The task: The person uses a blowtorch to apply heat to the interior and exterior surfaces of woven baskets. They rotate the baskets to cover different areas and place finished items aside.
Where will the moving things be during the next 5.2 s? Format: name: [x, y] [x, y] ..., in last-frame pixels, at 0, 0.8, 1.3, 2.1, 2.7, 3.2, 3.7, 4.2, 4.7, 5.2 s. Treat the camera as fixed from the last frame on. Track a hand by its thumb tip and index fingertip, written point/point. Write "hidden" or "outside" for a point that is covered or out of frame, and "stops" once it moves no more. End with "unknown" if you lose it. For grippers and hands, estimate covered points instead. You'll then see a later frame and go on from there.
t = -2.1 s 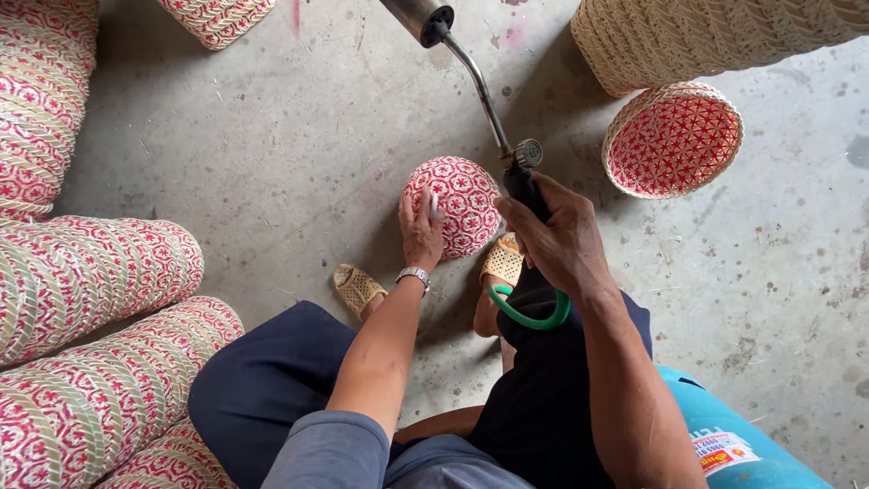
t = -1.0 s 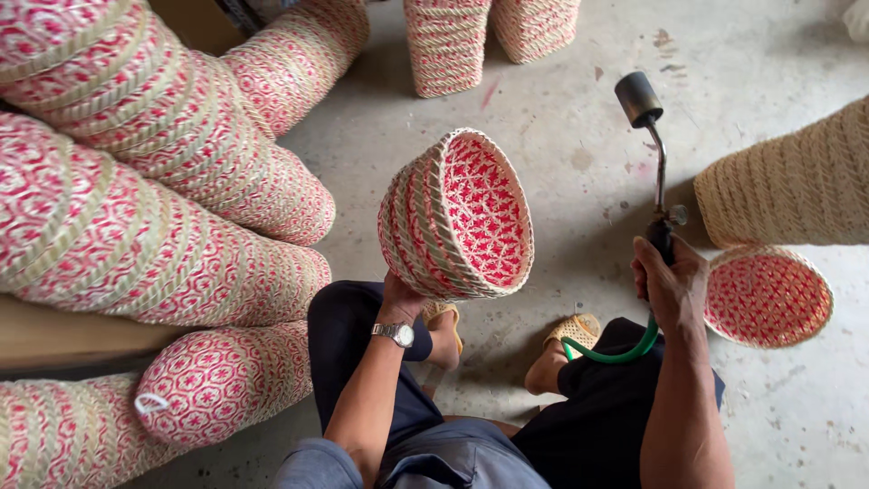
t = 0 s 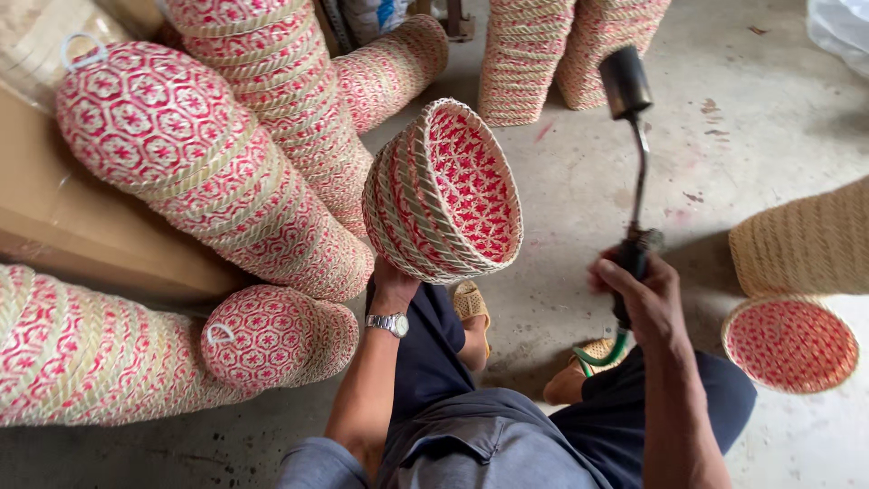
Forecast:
blowtorch with green hose: [635, 211] [663, 212] [595, 210] [622, 218] [556, 216] [556, 237] [545, 267] [529, 227] [597, 205] [598, 192]
red patterned woven basket: [414, 204] [418, 218] [438, 211] [432, 208] [434, 202] [419, 188] [416, 162] [463, 204] [499, 233] [528, 282]
red patterned woven basket: hidden [450, 212] [484, 209] [556, 266] [554, 277] stops
red patterned woven basket: hidden [554, 257] [497, 306] stops
red patterned woven basket: [468, 183] [595, 254] [517, 329] stops
left hand: [394, 243]/[410, 227] [388, 235]/[403, 219] [422, 232]/[415, 216] [393, 233]/[415, 216] [384, 207]/[396, 190] [371, 193]/[383, 178] [373, 183]/[383, 169] [417, 215]/[434, 201] [474, 243]/[499, 231] [469, 256]/[478, 249]
right hand: [606, 264]/[606, 256] [615, 265]/[621, 265] [567, 269]/[569, 263] [591, 274]/[601, 274] [587, 269]/[589, 268] [589, 284]/[593, 295] [588, 304]/[599, 325] [562, 276]/[566, 279] [564, 255]/[577, 266] [588, 252]/[604, 248]

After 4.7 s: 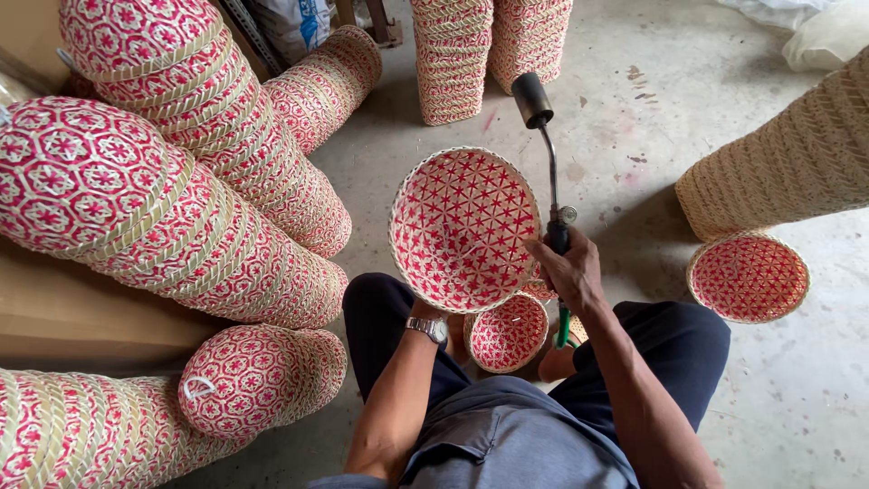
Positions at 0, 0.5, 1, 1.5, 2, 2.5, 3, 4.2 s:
blowtorch with green hose: [554, 187] [553, 175] [495, 230] [493, 241] [522, 227] [514, 226] [518, 226] [561, 185]
red patterned woven basket: [466, 230] [502, 273] [462, 205] [425, 187] [407, 190] [433, 195] [441, 192] [485, 237]
left hand: [444, 243]/[467, 228] [440, 257]/[448, 248] [426, 249]/[430, 240] [410, 244]/[391, 225] [399, 246]/[379, 233] [411, 246]/[406, 230] [414, 241]/[404, 223] [506, 311]/[493, 288]
right hand: [531, 241]/[545, 249] [553, 234]/[568, 228] [522, 278]/[525, 270] [522, 282]/[526, 277] [548, 273]/[552, 274] [539, 268]/[543, 265] [543, 265]/[552, 262] [552, 232]/[563, 249]

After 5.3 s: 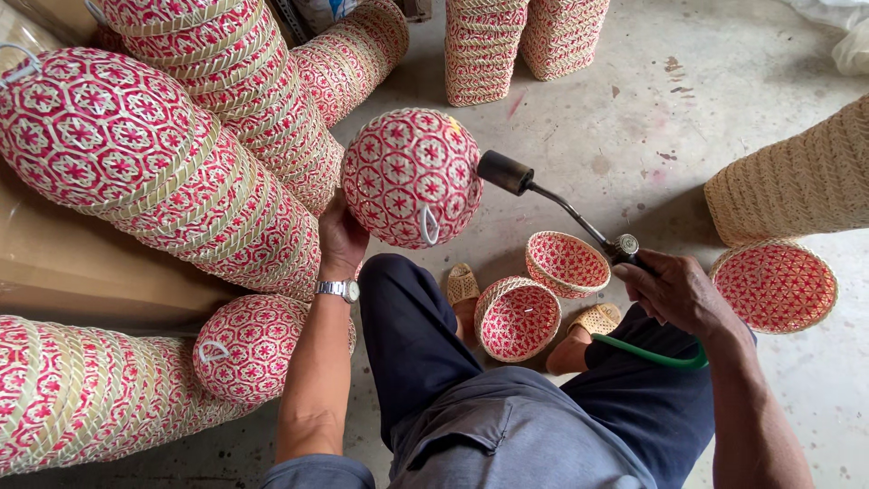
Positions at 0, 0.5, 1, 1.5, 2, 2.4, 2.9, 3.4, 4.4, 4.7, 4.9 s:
blowtorch with green hose: [581, 220] [557, 233] [537, 239] [630, 191] [539, 236] [549, 234] [618, 203] [587, 204] [653, 182] stops
red patterned woven basket: [411, 178] [405, 151] [417, 159] [422, 166] [409, 148] [394, 153] [264, 227] [250, 348] [229, 345] stops
red patterned woven basket: [519, 322] [519, 322] [519, 322] [519, 322] [519, 322] [519, 322] [519, 322] [519, 322] [519, 322] [525, 275] [522, 281]
left hand: [337, 191]/[355, 175] [351, 192]/[365, 174] [374, 191]/[390, 181] [358, 200]/[383, 179] [370, 171]/[375, 165] [347, 193]/[358, 184] [192, 309]/[197, 277] [198, 411]/[192, 425] [521, 294]/[508, 267] [493, 282]/[487, 270] [481, 278]/[476, 272]
right hand: [620, 270]/[629, 292] [593, 280]/[590, 281] [577, 282]/[575, 271] [653, 235]/[661, 263] [583, 277]/[581, 271] [587, 274]/[591, 284] [636, 249]/[641, 270] [611, 246]/[622, 266] [645, 225]/[646, 239] [641, 235]/[642, 246] [636, 235]/[637, 246]

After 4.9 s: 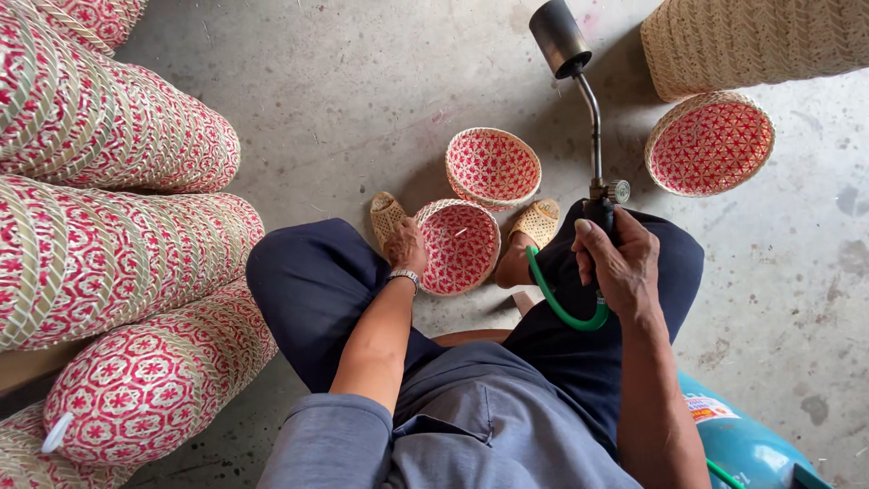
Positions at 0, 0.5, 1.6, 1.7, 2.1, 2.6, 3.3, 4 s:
blowtorch with green hose: [597, 152] [592, 162] [494, 195] [495, 196] [477, 198] [466, 201] [487, 265] [496, 229]
red patterned woven basket: hidden hidden [484, 301] [484, 306] [467, 287] [456, 347] stops
red patterned woven basket: [456, 247] [463, 233] [449, 295] [447, 300] [428, 297] [360, 230] [163, 182] [238, 203]
left hand: [413, 232]/[407, 224] [403, 242]/[394, 241] [455, 272]/[460, 255] [458, 270]/[464, 260] [448, 266]/[453, 259] [353, 280]/[348, 263] [284, 266]/[272, 244] [301, 285]/[298, 275]
right hand: [580, 222]/[582, 232] [559, 233]/[579, 235] [478, 267]/[513, 250] [475, 272]/[514, 254] [464, 268]/[501, 251] [467, 246]/[477, 256] [533, 337]/[542, 317] [535, 302]/[552, 286]

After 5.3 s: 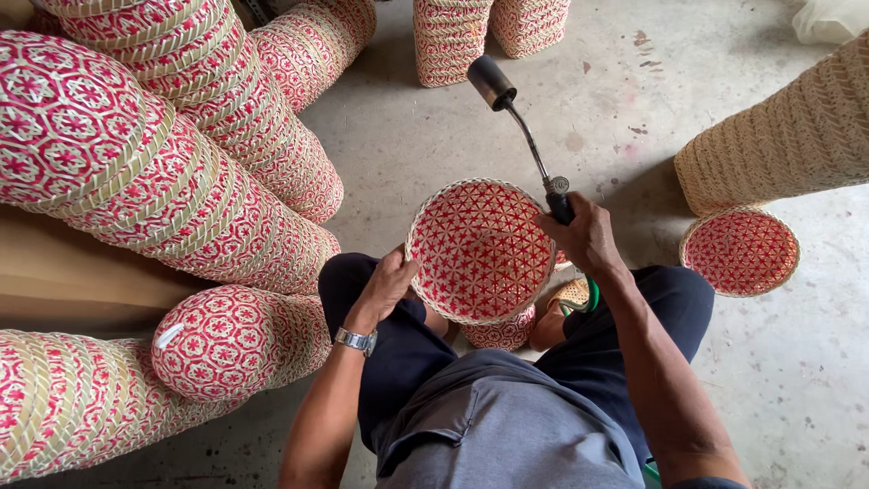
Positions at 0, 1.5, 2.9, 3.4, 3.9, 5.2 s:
blowtorch with green hose: [538, 160] [503, 233] [517, 230] [523, 196] [560, 169] [566, 202]
red patterned woven basket: [481, 251] [420, 176] [417, 179] [452, 200] [479, 229] [410, 186]
left hand: [420, 258]/[430, 246] [394, 233]/[377, 210] [399, 235]/[391, 221] [404, 239]/[415, 234] [465, 266]/[427, 228] [402, 237]/[406, 220]
right hand: [539, 216]/[555, 210] [539, 266]/[539, 261] [550, 269]/[555, 266] [548, 247]/[554, 253] [541, 219]/[560, 226] [596, 241]/[610, 272]

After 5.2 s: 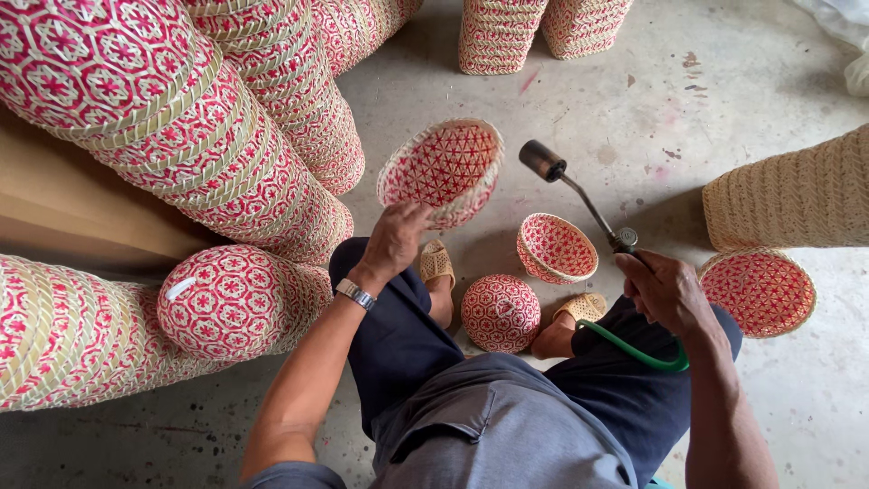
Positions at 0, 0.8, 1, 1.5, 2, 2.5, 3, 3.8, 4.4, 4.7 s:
blowtorch with green hose: [597, 215] [590, 219] [588, 221] [570, 239] [576, 227] [600, 209] [583, 198] [555, 200] [546, 233] [553, 236]
red patterned woven basket: [441, 173] [416, 167] [411, 162] [403, 135] [399, 130] [411, 145] [441, 177] [426, 157] [417, 151] [406, 146]
left hand: [424, 223]/[431, 206] [336, 175]/[352, 164] [334, 180]/[354, 166] [344, 178]/[363, 160] [338, 169]/[353, 155] [332, 163]/[349, 150] [388, 177]/[405, 181] [425, 193]/[426, 183] [390, 170]/[393, 162] [358, 174]/[370, 172]
right hand: [621, 258]/[629, 291] [633, 266]/[636, 299] [631, 268]/[634, 302] [604, 279]/[611, 308] [613, 268]/[619, 300] [638, 250]/[640, 285] [623, 232]/[634, 262] [599, 245]/[599, 233] [592, 270]/[587, 265] [594, 273]/[602, 289]

